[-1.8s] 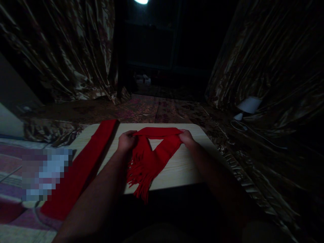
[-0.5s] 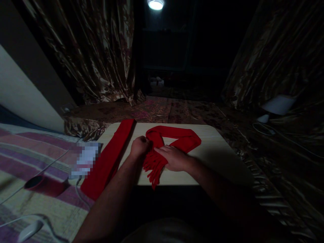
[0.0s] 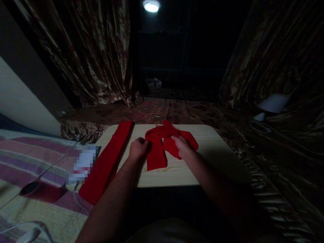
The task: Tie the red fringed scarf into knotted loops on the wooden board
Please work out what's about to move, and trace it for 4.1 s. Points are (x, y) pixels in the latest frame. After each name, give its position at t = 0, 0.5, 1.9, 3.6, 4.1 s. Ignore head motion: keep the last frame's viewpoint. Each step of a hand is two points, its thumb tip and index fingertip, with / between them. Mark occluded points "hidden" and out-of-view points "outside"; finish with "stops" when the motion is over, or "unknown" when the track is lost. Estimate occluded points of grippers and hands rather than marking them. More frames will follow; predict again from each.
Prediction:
left hand: (148, 141)/(147, 144) (151, 143)/(147, 143) (147, 142)/(150, 142) (158, 150)/(159, 146) (158, 150)/(159, 145)
right hand: (171, 138)/(168, 136) (177, 137)/(178, 130) (159, 157)/(156, 151) (174, 135)/(175, 136) (163, 146)/(161, 142)

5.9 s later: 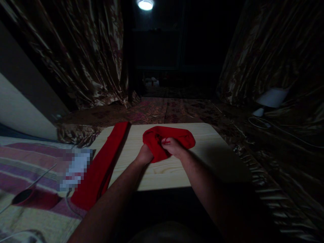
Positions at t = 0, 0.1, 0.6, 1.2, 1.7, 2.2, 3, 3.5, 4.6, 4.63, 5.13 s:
red fringed scarf: (162, 139) (161, 140) (161, 140) (161, 142) (160, 143) (159, 147) (159, 149) (159, 150) (165, 148) stops
left hand: (162, 147)/(162, 142) (161, 146)/(161, 142) (159, 145)/(156, 141) (153, 144)/(152, 140) (139, 139)/(143, 136) (136, 139)/(136, 139) (151, 161)/(151, 156) (152, 147)/(151, 145) (153, 132)/(153, 128) (153, 133)/(153, 128) (152, 134)/(146, 129)
right hand: (157, 145)/(160, 144) (159, 144)/(162, 143) (159, 146)/(165, 145) (164, 148)/(159, 136) (167, 149)/(159, 135) (161, 151)/(155, 141) (162, 154)/(156, 141) (168, 155)/(156, 144) (190, 131)/(183, 124) (189, 131)/(182, 124) (181, 142)/(175, 138)

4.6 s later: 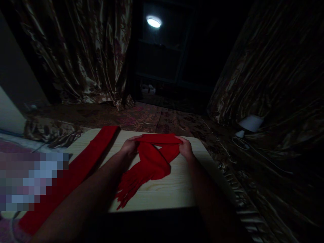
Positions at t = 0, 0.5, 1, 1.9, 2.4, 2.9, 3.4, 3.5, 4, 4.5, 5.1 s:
left hand: (142, 142)/(143, 137) (141, 143)/(135, 136) unknown
right hand: (180, 145)/(174, 137) (170, 155)/(165, 150) (169, 161)/(165, 162) (150, 172)/(151, 174) (161, 166)/(156, 164) (169, 151)/(170, 154) (165, 155)/(163, 155) (162, 156)/(162, 156) (161, 159)/(164, 160) stops

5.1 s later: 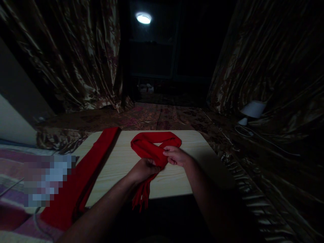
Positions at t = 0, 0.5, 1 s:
left hand: (163, 169)/(159, 171) (162, 159)/(165, 148) (158, 152)/(154, 147)
right hand: (162, 153)/(164, 152) (164, 150)/(164, 150) (168, 148)/(166, 145)

